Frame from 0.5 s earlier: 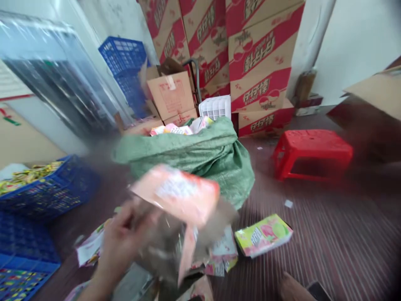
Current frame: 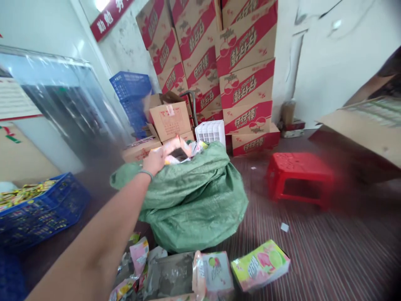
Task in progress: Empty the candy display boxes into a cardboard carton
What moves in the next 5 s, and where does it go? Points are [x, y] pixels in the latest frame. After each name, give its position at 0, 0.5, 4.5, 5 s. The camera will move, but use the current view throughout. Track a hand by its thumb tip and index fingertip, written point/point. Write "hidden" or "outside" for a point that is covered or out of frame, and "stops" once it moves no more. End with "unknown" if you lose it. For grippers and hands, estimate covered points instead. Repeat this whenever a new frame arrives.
peach candy display box: [175, 150] [171, 175] [168, 198] [168, 198]
left hand: [161, 145]/[159, 144] [172, 200]/[167, 198] unknown

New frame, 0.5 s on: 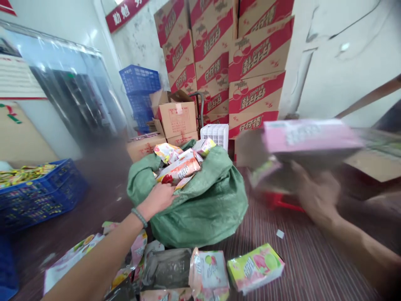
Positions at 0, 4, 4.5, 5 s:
pink candy display box: hidden hidden [160, 172] [153, 184]
peach candy display box: [180, 171] [175, 192] stops

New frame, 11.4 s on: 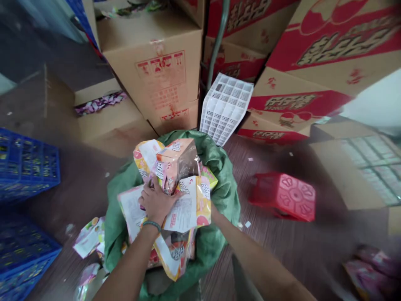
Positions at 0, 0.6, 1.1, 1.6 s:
green woven sack: hidden [246, 189] [253, 212] [244, 184]
peach candy display box with clear film: [179, 163] [227, 142] hidden hidden
left hand: [178, 189]/[151, 176] [194, 178]/[191, 167] [240, 159]/[239, 160] [163, 146]/[151, 138]

